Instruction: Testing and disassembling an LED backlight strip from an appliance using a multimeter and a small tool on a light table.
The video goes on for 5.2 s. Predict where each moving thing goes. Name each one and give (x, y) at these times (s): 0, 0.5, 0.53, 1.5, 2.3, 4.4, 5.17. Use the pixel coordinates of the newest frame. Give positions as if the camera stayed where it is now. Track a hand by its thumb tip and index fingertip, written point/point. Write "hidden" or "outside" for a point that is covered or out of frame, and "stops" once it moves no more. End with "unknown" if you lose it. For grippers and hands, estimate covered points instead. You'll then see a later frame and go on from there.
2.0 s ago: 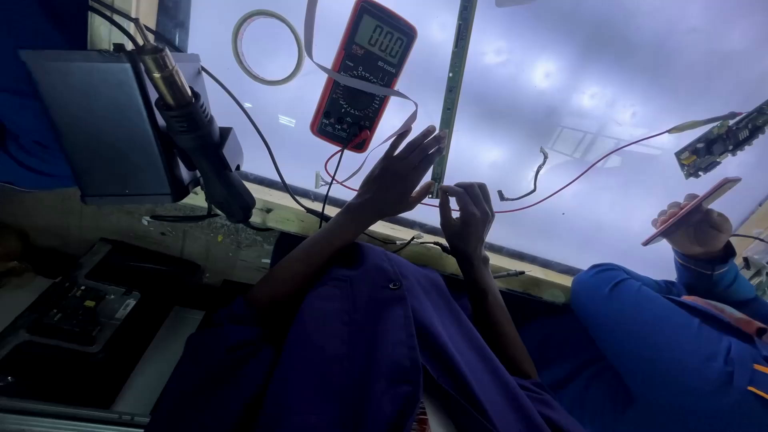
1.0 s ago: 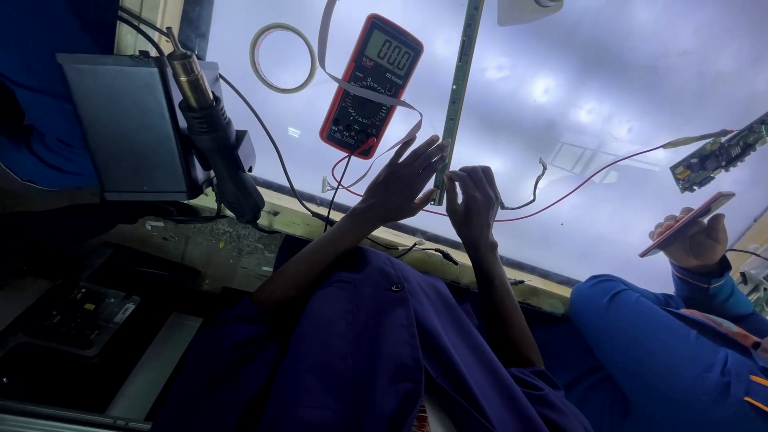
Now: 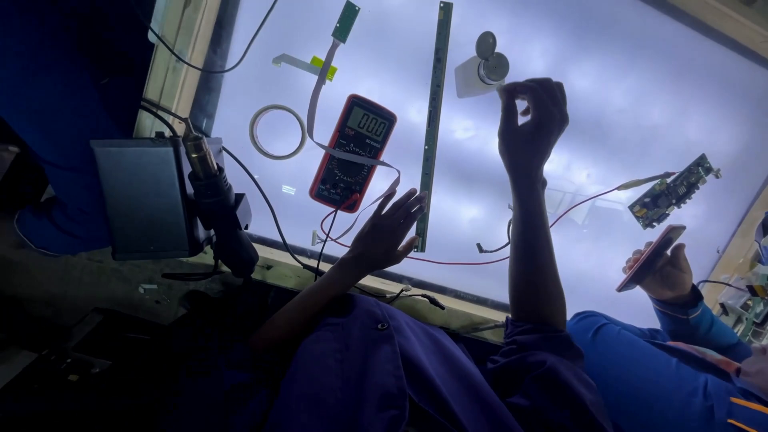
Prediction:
long green circuit board with white label: (433, 126) (433, 126) (433, 126) (433, 126) (451, 128) (432, 133) (432, 133)
small white cotton wad: (500, 89) (499, 64) (501, 64) (442, 199) (429, 227) stops
left hand: (418, 238)/(425, 206) (416, 239)/(427, 207) (415, 239)/(427, 207) (417, 240)/(427, 210) (427, 243)/(440, 215) unknown
right hand: (507, 88)/(502, 98) (499, 65)/(498, 67) (501, 64)/(499, 67) (444, 199)/(445, 199) (449, 245)/(457, 234) outside outside

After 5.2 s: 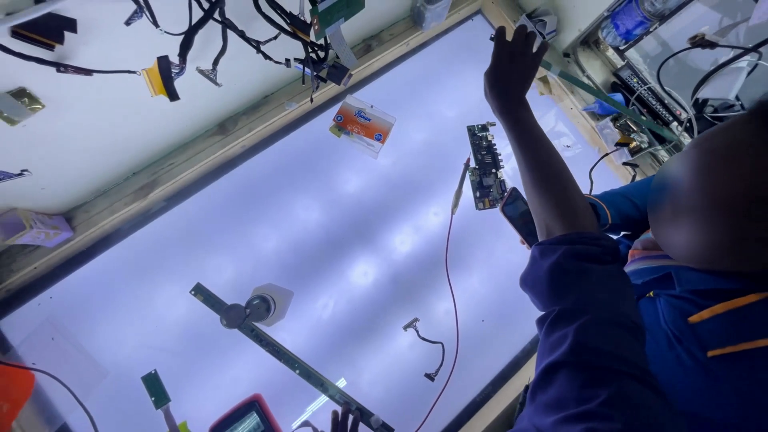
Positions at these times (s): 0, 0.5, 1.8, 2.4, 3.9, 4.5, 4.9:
green circuit strip with yellow flex tabs: (606, 98) (549, 128) outside outside outside outside outside
right hand: (511, 61)/(506, 34) (438, 69)/(414, 24) unknown

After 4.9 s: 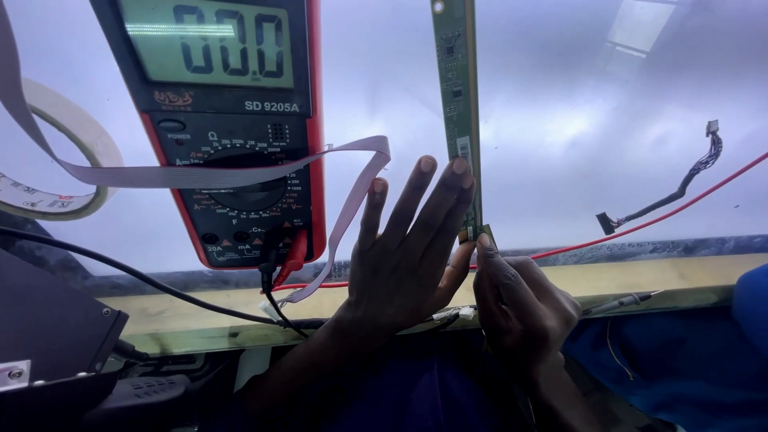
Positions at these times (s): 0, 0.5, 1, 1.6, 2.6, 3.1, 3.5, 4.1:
green circuit strip with yellow flex tabs: (487, 236) (490, 230) (493, 227) (495, 216) (497, 213) stops
right hand: (483, 252)/(482, 240) (486, 249)/(484, 237) (488, 246)/(484, 231) (487, 241)/(488, 223) (492, 241)/(491, 218) (490, 238)/(488, 214) (487, 236)/(490, 210) (491, 231)/(493, 209)

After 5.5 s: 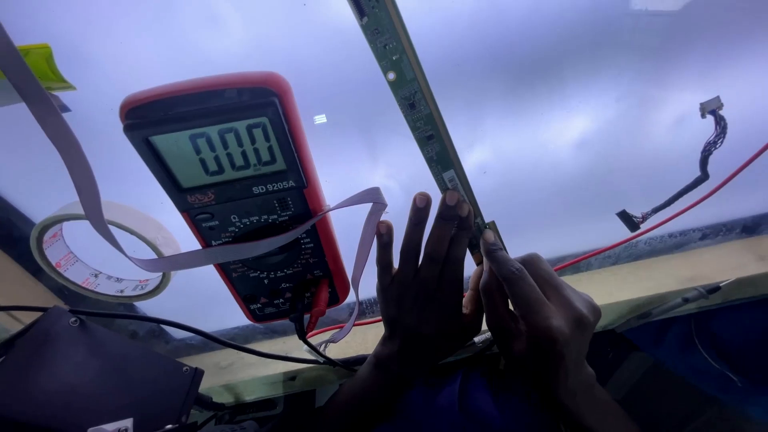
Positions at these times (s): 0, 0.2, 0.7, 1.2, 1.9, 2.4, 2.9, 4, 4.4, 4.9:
green circuit strip with yellow flex tabs: (496, 233) (496, 238) (502, 243) (504, 244) (507, 251) (503, 248) (501, 248) (490, 227) (493, 229) (494, 223)
right hand: (488, 259)/(483, 236) (490, 259)/(483, 238) (500, 272)/(495, 247) (503, 274)/(498, 250) (507, 276)/(499, 256) (503, 274)/(497, 252) (500, 275)/(494, 249) (488, 258)/(480, 232) (488, 256)/(483, 230) (489, 260)/(485, 228)

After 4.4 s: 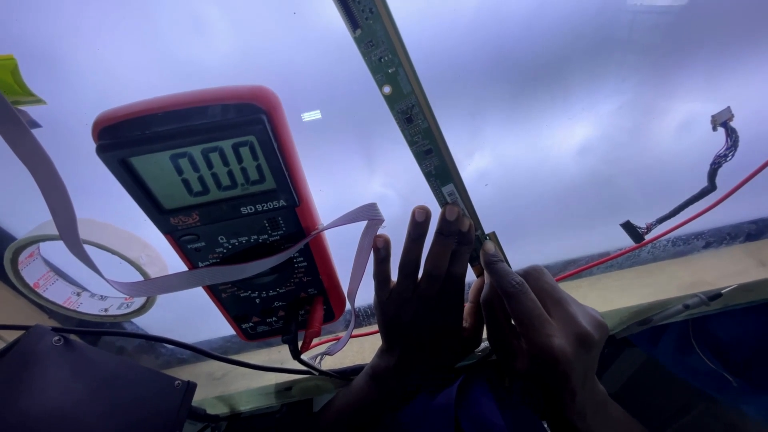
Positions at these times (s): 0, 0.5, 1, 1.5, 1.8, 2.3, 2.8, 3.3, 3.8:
green circuit strip with yellow flex tabs: (498, 245) (498, 238) (504, 238) (510, 246) (514, 253) (512, 255) (510, 255) (508, 251) (543, 272)
left hand: (483, 268)/(467, 222) (485, 271)/(468, 221) (492, 270)/(470, 222) (497, 274)/(471, 223) stops
right hand: (492, 272)/(487, 246) (493, 276)/(490, 244) (496, 276)/(496, 243) (504, 282)/(503, 250) (509, 284)/(503, 252) (506, 284)/(500, 255) (499, 285)/(497, 255) (499, 282)/(497, 248) (523, 282)/(540, 255)

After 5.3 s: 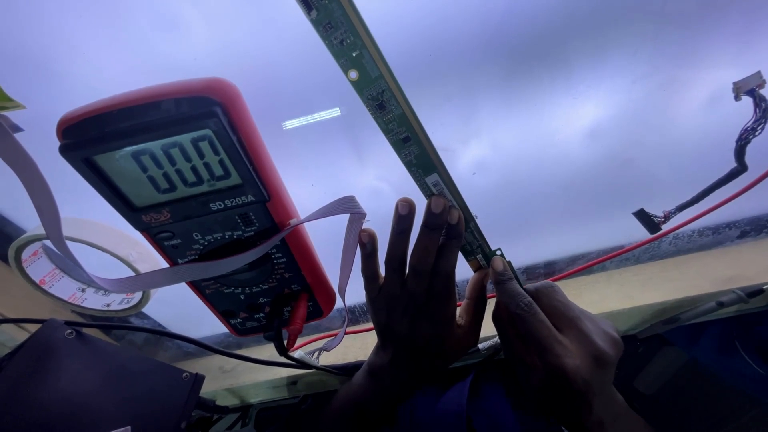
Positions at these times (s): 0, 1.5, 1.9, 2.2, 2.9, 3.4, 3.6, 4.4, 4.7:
green circuit strip with yellow flex tabs: (508, 266) (501, 251) (493, 243) (494, 242) (498, 243) (503, 249) (506, 248) (505, 249) (501, 245)
right hand: (506, 283)/(497, 260) (493, 274)/(489, 247) (489, 269)/(483, 238) (488, 271)/(484, 239) (487, 275)/(486, 239) (492, 276)/(490, 237) stops

